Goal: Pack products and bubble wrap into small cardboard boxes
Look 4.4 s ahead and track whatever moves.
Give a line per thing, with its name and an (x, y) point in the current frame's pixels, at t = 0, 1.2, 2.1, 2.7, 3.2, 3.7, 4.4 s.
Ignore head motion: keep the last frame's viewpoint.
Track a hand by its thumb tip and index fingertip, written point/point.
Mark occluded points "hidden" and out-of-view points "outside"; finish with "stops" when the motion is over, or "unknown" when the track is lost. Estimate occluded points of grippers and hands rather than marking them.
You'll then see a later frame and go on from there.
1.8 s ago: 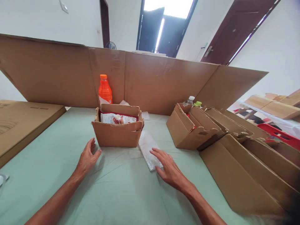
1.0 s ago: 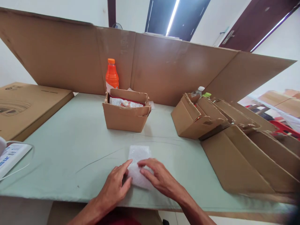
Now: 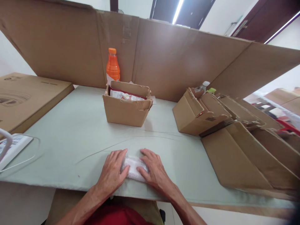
small cardboard box with white snack packets: (127, 105) (128, 102) (130, 105) (126, 122) (108, 126) (64, 96) (45, 71)
bubble wrap sheet: (134, 167) (140, 77) (125, 98) (123, 122) (108, 126) (60, 87) hidden
left hand: (126, 164)/(128, 151) (110, 112)/(115, 98) (107, 103)/(101, 86) (106, 143)/(95, 126) (106, 151)/(74, 134) (69, 113)/(29, 102) (53, 85)/(22, 74)
right hand: (139, 168)/(139, 160) (144, 83)/(144, 81) (139, 90)/(135, 91) (145, 128)/(143, 122) (127, 125)/(130, 117) (115, 128)/(115, 118) (117, 130)/(116, 121)

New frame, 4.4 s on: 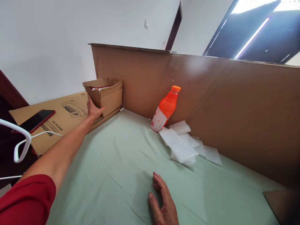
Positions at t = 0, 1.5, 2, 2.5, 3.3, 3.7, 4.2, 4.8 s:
small cardboard box with red snack packets: (284, 209) outside outside outside (169, 196) (163, 187) (162, 189) (157, 183)
bubble wrap sheet: (180, 147) (180, 147) (180, 147) (180, 147) (180, 147) (180, 147) (221, 169) outside
long bubble wrap sheet: hidden hidden hidden hidden hidden hidden (201, 154) outside
right hand: (152, 193)/(153, 176) outside unknown

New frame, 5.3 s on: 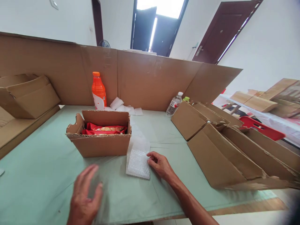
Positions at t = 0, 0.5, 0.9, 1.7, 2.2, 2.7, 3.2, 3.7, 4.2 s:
bubble wrap sheet: (139, 162) (140, 167) (132, 181) (129, 184) (126, 187) (125, 180) (122, 191) (119, 191) (119, 185)
left hand: (98, 180)/(96, 165) (129, 179)/(135, 173) (120, 213)/(127, 205) (118, 214)/(125, 211) (116, 213)/(122, 214) (115, 187)/(116, 187) (112, 192)/(116, 180) (109, 199)/(107, 173) (115, 197)/(111, 164)
right hand: (149, 160)/(146, 157) (146, 169)/(139, 166) (139, 185)/(132, 183) (133, 185)/(126, 178) (137, 208)/(130, 188) (141, 195)/(136, 184) (132, 191)/(129, 183) (129, 191)/(131, 192) (124, 184)/(125, 179)

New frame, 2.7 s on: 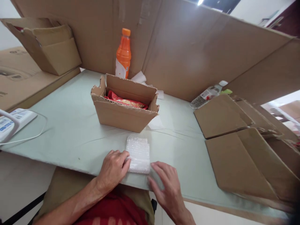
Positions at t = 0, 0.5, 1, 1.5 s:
bubble wrap sheet: (138, 155) (135, 163) (133, 162) (136, 159)
left hand: (127, 157)/(128, 158) (125, 161)/(129, 152) (121, 165)/(122, 144) (129, 166)/(128, 138)
right hand: (151, 172)/(148, 162) (143, 165)/(140, 158) (141, 165)/(143, 166) (140, 158)/(140, 154)

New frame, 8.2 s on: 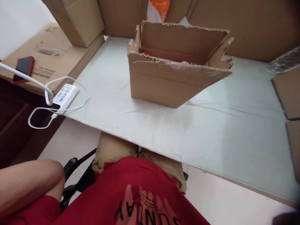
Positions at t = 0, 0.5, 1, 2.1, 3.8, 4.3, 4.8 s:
small cardboard box with red snack packets: (173, 66) (173, 66) (173, 66) (39, 38) (64, 30) stops
small cardboard box with orange and red snack packets: (294, 147) (294, 147) (294, 147) hidden outside (194, 131) (126, 90)

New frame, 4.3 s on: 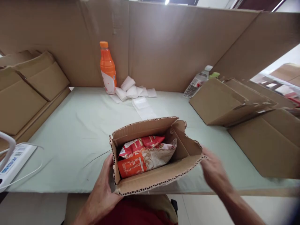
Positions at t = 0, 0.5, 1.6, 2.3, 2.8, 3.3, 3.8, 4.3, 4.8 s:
small cardboard box with orange and red snack packets: (152, 156) (86, 140) (119, 102) (125, 98) stops
long bubble wrap sheet: (144, 109) (144, 109) (150, 134) (148, 146) (150, 140) (155, 148) (153, 142) (149, 138) (145, 141)
left hand: (124, 180)/(114, 151) (81, 164)/(73, 149) (125, 154)/(128, 139) (115, 116)/(104, 105) (135, 159)/(141, 157) (144, 166)/(150, 167) (142, 146)/(144, 136) (142, 160)/(148, 147) (139, 154)/(142, 147)
right hand: (202, 145)/(193, 142) (137, 144)/(128, 134) (147, 156)/(144, 153) (149, 115)/(146, 109) (152, 124)/(151, 125) (156, 119)/(156, 125) (167, 128)/(163, 123) (156, 159)/(149, 156) (157, 165)/(151, 159)

